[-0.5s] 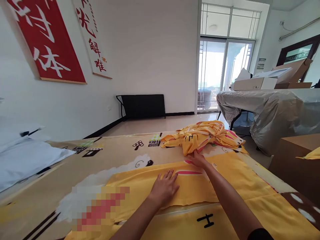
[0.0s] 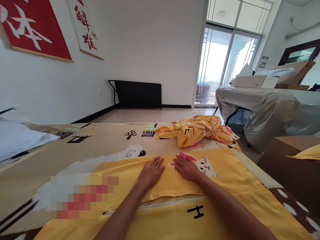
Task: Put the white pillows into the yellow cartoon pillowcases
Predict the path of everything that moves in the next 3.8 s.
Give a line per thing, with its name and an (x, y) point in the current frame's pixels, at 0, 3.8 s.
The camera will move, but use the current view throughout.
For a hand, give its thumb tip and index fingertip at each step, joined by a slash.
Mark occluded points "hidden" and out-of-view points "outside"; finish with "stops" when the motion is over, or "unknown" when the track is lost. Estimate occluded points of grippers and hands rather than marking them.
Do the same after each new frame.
left hand: (163, 167)/(163, 160) outside
right hand: (176, 167)/(174, 160) outside

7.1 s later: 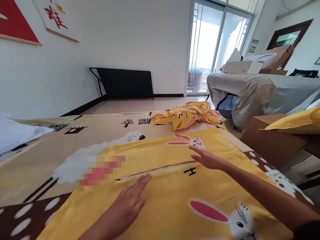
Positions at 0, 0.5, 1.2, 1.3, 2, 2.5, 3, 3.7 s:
left hand: (138, 193)/(145, 177) (150, 147)/(146, 142) (96, 152)/(88, 144) (105, 151)/(103, 143) (148, 164)/(149, 155) (144, 161)/(146, 156) (82, 203)/(97, 186) (176, 158)/(173, 148)
right hand: (192, 155)/(189, 147) (176, 144)/(175, 139) (208, 135)/(209, 131) (192, 139)/(192, 133) (192, 151)/(192, 144) (218, 147)/(218, 140) (219, 146)/(218, 141) (172, 189)/(169, 178)

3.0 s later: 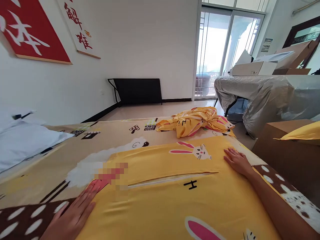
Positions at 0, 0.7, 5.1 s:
left hand: (85, 209)/(100, 192) (176, 168)/(174, 157) unknown
right hand: (225, 157)/(224, 150) (169, 204)/(167, 191) unknown

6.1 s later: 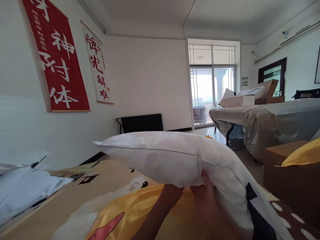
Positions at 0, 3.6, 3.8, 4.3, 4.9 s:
white pillow: (195, 163) (211, 196) (199, 207) (213, 199) (213, 197)
right hand: (200, 172)/(194, 172) outside/(177, 232) (232, 189)/(212, 183) outside/(148, 229) outside/(149, 229)

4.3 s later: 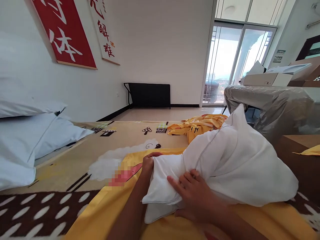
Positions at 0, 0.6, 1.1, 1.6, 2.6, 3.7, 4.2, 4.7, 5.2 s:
yellow rabbit-print pillowcase: (167, 223) (167, 223) (167, 223) (167, 223) (167, 223) (167, 223) (162, 230) outside outside
white pillow: (230, 167) (227, 165) (225, 158) (263, 135) (233, 180) (263, 176) (238, 171) (237, 174) (247, 189)
left hand: (158, 160)/(161, 155) (152, 153)/(154, 154) (156, 149)/(157, 147) (169, 148)/(171, 133) (171, 147)/(169, 152) (167, 148)/(168, 145) (182, 239)/(186, 221) (143, 185)/(148, 184) (161, 177)/(156, 176)
right hand: (175, 215)/(169, 178) (182, 204)/(169, 178) (196, 152)/(187, 146) (202, 118)/(206, 123) (189, 155)/(178, 145) (197, 161)/(208, 162) (170, 171)/(177, 169) (170, 183)/(173, 172) (168, 211)/(161, 193)

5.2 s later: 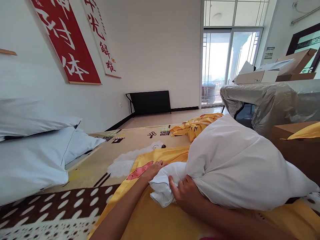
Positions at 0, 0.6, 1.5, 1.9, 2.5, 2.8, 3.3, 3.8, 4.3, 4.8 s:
yellow rabbit-print pillowcase: (167, 213) (174, 204) (169, 204) (169, 205) (162, 208) (159, 205) (160, 204) (158, 205) (155, 196) (169, 174)
white pillow: (235, 167) (230, 159) (220, 150) (221, 158) (226, 172) (232, 177) (232, 172) (232, 172) (232, 173) (227, 152)
left hand: (168, 169)/(164, 168) (165, 152)/(167, 152) (157, 152)/(156, 154) (161, 151)/(161, 151) (161, 170)/(160, 166) (163, 153)/(164, 152) (172, 148)/(173, 142) (173, 165)/(175, 163) (161, 157)/(156, 161) (157, 129)/(157, 128)
right hand: (176, 190)/(170, 177) (174, 177)/(172, 171) (169, 173)/(169, 175) (162, 167)/(161, 165) (179, 155)/(178, 146) (178, 165)/(172, 157) (174, 164)/(171, 162) unknown

